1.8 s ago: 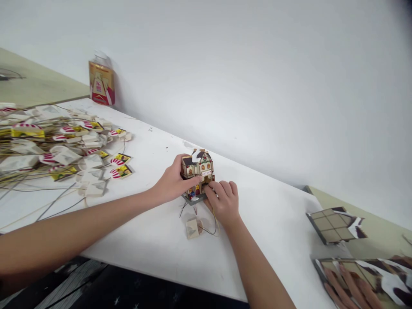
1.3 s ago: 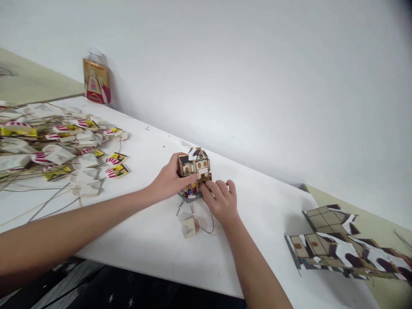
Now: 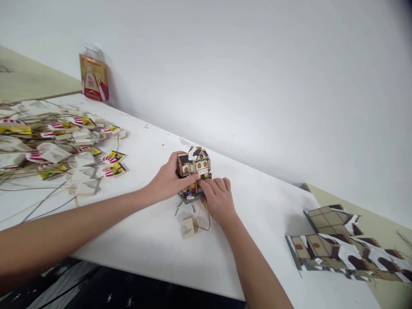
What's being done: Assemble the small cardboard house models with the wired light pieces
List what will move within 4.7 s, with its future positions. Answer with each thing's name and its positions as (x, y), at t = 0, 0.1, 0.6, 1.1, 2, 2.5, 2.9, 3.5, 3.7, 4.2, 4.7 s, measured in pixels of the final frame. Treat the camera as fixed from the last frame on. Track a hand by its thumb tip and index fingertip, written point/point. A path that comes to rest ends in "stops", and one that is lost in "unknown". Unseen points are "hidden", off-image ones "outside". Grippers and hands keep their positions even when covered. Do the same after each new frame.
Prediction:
right hand: (204, 189)/(199, 182) (205, 188)/(198, 183) (204, 189)/(200, 187) (208, 189)/(206, 191) (213, 187)/(216, 193) (211, 190)/(210, 196) (203, 196)/(208, 202) (212, 190)/(211, 191) (213, 189)/(217, 191) (233, 182)/(224, 188) (249, 174)/(230, 175)

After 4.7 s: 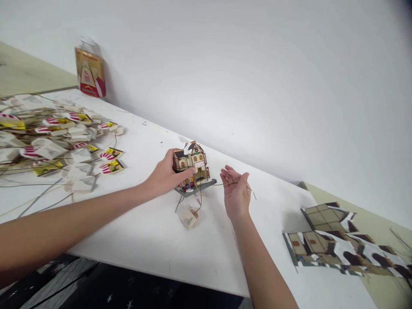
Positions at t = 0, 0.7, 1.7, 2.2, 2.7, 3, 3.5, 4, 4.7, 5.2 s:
wired light piece with striped awning: (189, 217) (186, 209) (198, 199) (204, 187) stops
left hand: (194, 169)/(183, 153) (194, 169)/(183, 153) (194, 168)/(183, 153) (195, 171)/(185, 153) (198, 175)/(188, 153) (198, 176)/(190, 154) (198, 178)/(190, 154) (201, 186)/(191, 154) stops
right hand: (247, 172)/(228, 173) (228, 175)/(221, 191) (204, 203)/(206, 206) (209, 183)/(208, 190) (208, 185)/(210, 187) (209, 185)/(210, 188) (209, 184)/(211, 188) (209, 187)/(209, 192) (210, 186)/(211, 189) (211, 187)/(212, 193)

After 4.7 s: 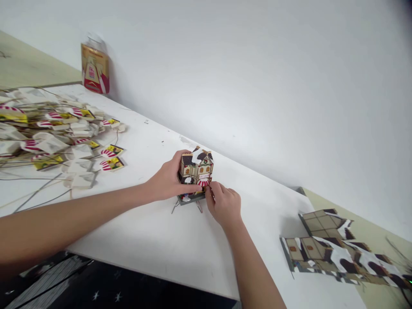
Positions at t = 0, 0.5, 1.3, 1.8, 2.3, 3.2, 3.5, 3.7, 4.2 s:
right hand: (210, 188)/(211, 191) (211, 189)/(211, 195) (210, 188)/(212, 196) (211, 188)/(212, 196) (210, 188)/(212, 196) (206, 190)/(209, 197) (205, 191)/(208, 198) (203, 190)/(210, 197) (202, 191)/(215, 196)

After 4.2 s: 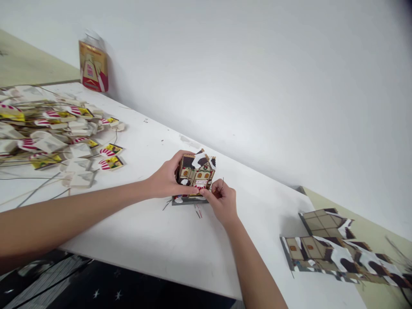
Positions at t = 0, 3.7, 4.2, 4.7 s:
left hand: (199, 191)/(195, 158) (46, 141)/(7, 106) outside outside

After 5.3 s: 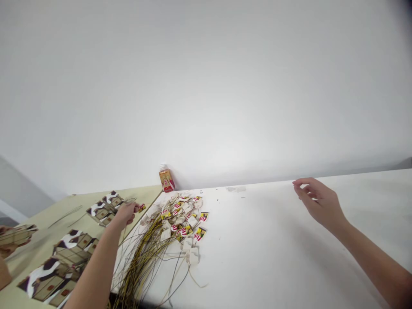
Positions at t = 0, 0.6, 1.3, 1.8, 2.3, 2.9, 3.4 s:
wired light piece with striped awning: (139, 208) (172, 210) hidden hidden hidden hidden hidden
wired light piece with striped awning: hidden hidden hidden hidden (140, 210) (281, 215) (302, 251)
left hand: (139, 200)/(137, 207) (175, 212)/(174, 214) (149, 168)/(153, 167) (147, 207)/(144, 210) (139, 207)/(137, 212) (262, 206)/(263, 206) (283, 236)/(287, 241)
right hand: (296, 187)/(294, 188) (295, 193)/(292, 193) (293, 197)/(290, 197) (292, 198)/(289, 198) (292, 198)/(290, 199) (284, 198)/(281, 198) (286, 200)/(292, 207)

